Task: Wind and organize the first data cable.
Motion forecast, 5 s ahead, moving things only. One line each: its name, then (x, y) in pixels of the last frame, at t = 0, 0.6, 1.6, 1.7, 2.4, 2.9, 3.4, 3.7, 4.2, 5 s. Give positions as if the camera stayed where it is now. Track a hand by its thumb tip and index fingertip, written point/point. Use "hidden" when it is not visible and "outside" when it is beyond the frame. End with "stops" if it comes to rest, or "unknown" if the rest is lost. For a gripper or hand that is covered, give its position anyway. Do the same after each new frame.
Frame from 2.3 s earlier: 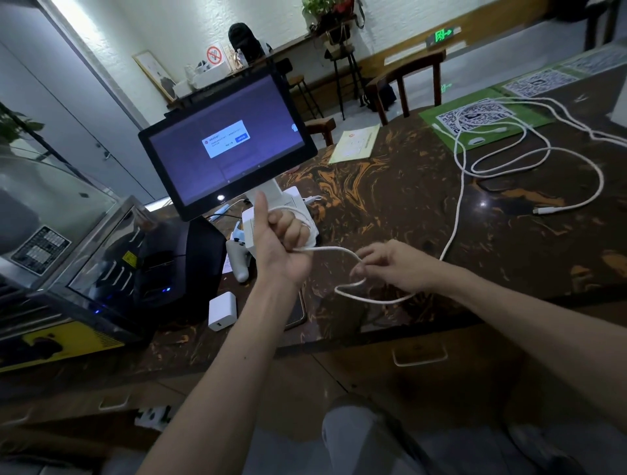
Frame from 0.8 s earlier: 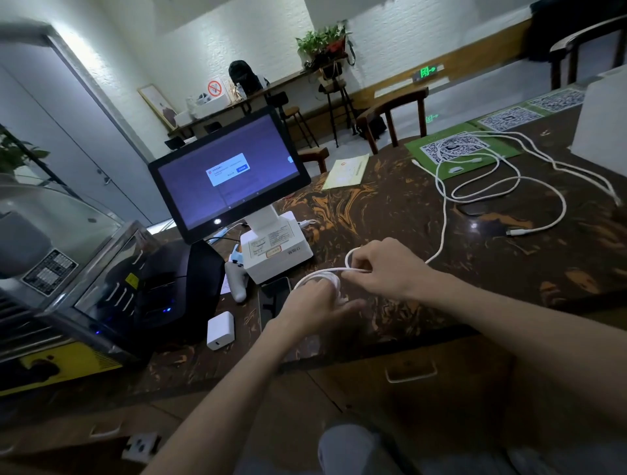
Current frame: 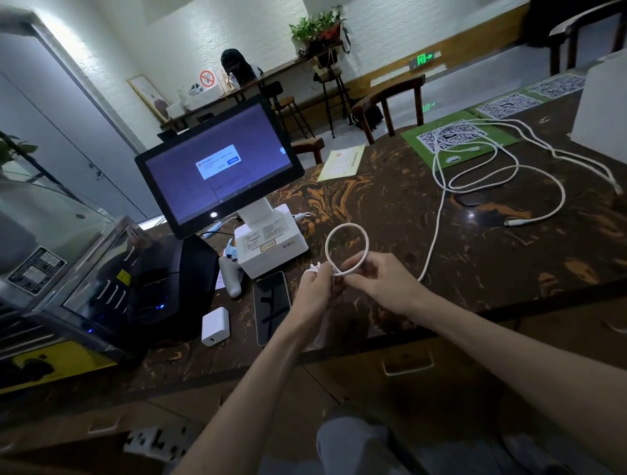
white data cable: (339, 268) (370, 291) (375, 313) (377, 334) (332, 295) (355, 302) (354, 316) (351, 316) (351, 303) (352, 319)
left hand: (332, 266)/(352, 281) (333, 292)/(334, 304) (382, 259)/(343, 313) (409, 305)/(368, 351) (320, 276)/(350, 285) (333, 257)/(346, 314) (380, 314)/(355, 358) (340, 271)/(352, 335) (352, 271)/(335, 310) (357, 283)/(348, 315)
right hand: (345, 276)/(342, 268) (358, 252)/(354, 256) (348, 312)/(355, 324) (356, 299)/(358, 316) (332, 287)/(341, 304) (350, 346)/(367, 359) (360, 305)/(376, 326) (355, 291)/(358, 312) (338, 328)/(350, 374) (367, 307)/(355, 335)

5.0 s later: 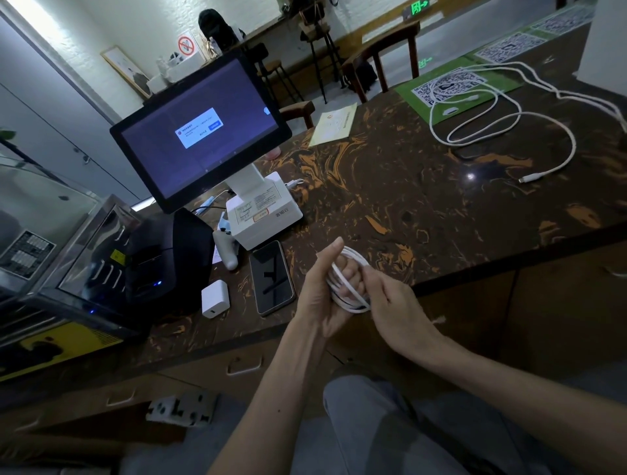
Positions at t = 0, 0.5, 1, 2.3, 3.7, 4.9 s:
white data cable: (348, 280) (361, 279) (381, 305) (403, 343) (362, 319) (370, 314)
left hand: (351, 242)/(343, 275) (368, 261)/(370, 266) (379, 273)/(389, 285) (408, 308)/(414, 300) (357, 292)/(366, 294) (363, 294)/(382, 300)
right hand: (363, 267)/(353, 297) (378, 268)/(369, 291) (376, 317)/(383, 335) (372, 257)/(379, 280) (370, 317)/(372, 324) (382, 289)/(378, 296)

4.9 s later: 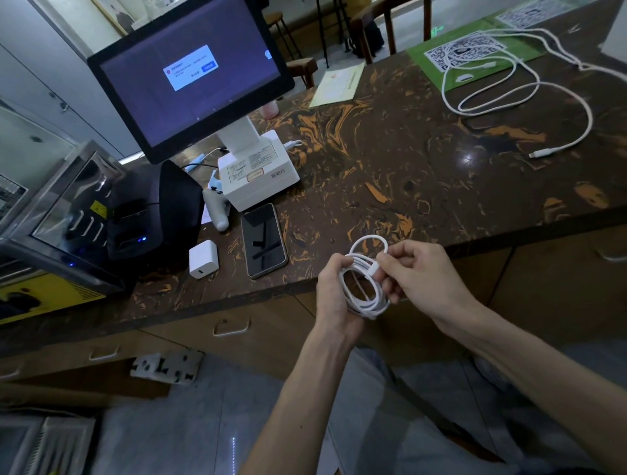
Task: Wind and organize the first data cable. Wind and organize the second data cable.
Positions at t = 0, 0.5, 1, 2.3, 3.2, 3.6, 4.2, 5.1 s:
white data cable: (364, 281) (363, 285) (362, 281) (410, 195) (326, 164) (328, 160) (329, 168) (329, 168)
left hand: (359, 260)/(378, 268) (357, 264)/(365, 263) (357, 259)/(366, 262) (390, 171)/(404, 182) (333, 179)/(327, 166) (334, 187)/(317, 163) (439, 180)/(439, 155) (555, 226)/(568, 230)
right hand: (379, 256)/(374, 263) (366, 275)/(367, 273) (369, 285)/(350, 268) (424, 174)/(415, 201) (331, 153)/(345, 160) (339, 157)/(347, 156) (474, 179)/(470, 159) (535, 239)/(521, 250)

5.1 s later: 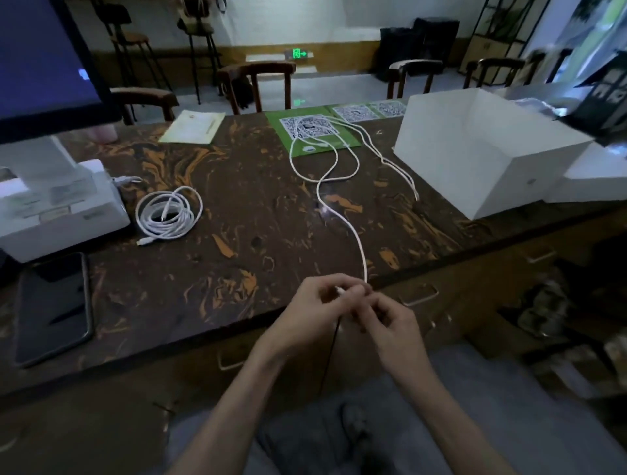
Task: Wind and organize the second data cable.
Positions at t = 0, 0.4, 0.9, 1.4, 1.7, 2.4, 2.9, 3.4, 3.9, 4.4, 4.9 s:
white data cable: (338, 181) (335, 198) (359, 213) (357, 237) (364, 254) (363, 251) (367, 259) (367, 261) (367, 269) (380, 259) (372, 251)
left hand: (366, 288)/(375, 291) (325, 304)/(344, 328) (363, 365)/(355, 396) (345, 375)/(356, 367) (276, 309)/(288, 327) (356, 316)/(345, 325) (283, 296)/(273, 269) (291, 330)/(306, 303) (291, 301)/(278, 268) (345, 377)/(338, 410) (363, 289)/(392, 300)
right hand: (353, 298)/(345, 308) (345, 350)/(333, 339) (378, 335)/(379, 326) (353, 360)/(376, 381) (348, 371)/(372, 394) (363, 335)/(369, 365) (328, 430)/(344, 427) (344, 449)/(318, 400) (319, 365)/(312, 397) (333, 341)/(346, 373) (316, 362)/(317, 412)

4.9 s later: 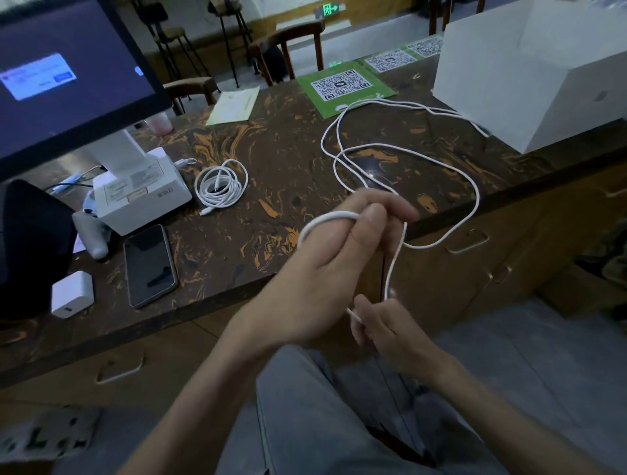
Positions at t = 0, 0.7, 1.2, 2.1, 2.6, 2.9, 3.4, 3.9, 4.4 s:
white data cable: (392, 186) (392, 209) (378, 186) (381, 205) (369, 201) (362, 200) (351, 197) (362, 214) (365, 214)
left hand: (375, 211)/(405, 222) (420, 355)/(364, 391) (294, 194)/(302, 250) (406, 291)/(367, 317) unknown
right hand: (352, 294)/(359, 339) (362, 268)/(384, 285) (343, 282)/(364, 303) (372, 153)/(398, 180) unknown

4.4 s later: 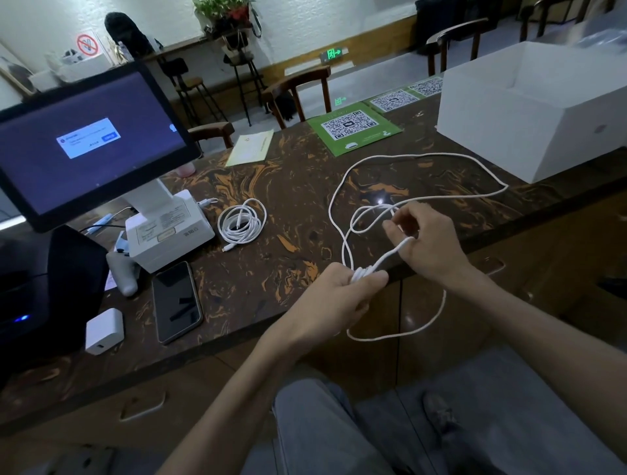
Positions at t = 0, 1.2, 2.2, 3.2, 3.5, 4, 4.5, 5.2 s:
white data cable: (382, 250) (362, 252) (408, 298) (394, 260) (396, 260) (386, 250) (385, 253) (385, 260)
left hand: (383, 271)/(357, 313) (357, 214)/(363, 209) (447, 335)/(397, 354) (356, 234)/(377, 233) (363, 238)/(389, 235) (380, 240)/(395, 240) (385, 247)/(404, 261) (365, 252)/(350, 283)
right hand: (386, 223)/(393, 224) (361, 329)/(377, 338) (433, 330)/(453, 337) (397, 300)/(388, 286) (401, 286)/(392, 281) (390, 294)/(396, 284) (388, 287)/(391, 290) (409, 273)/(405, 278)

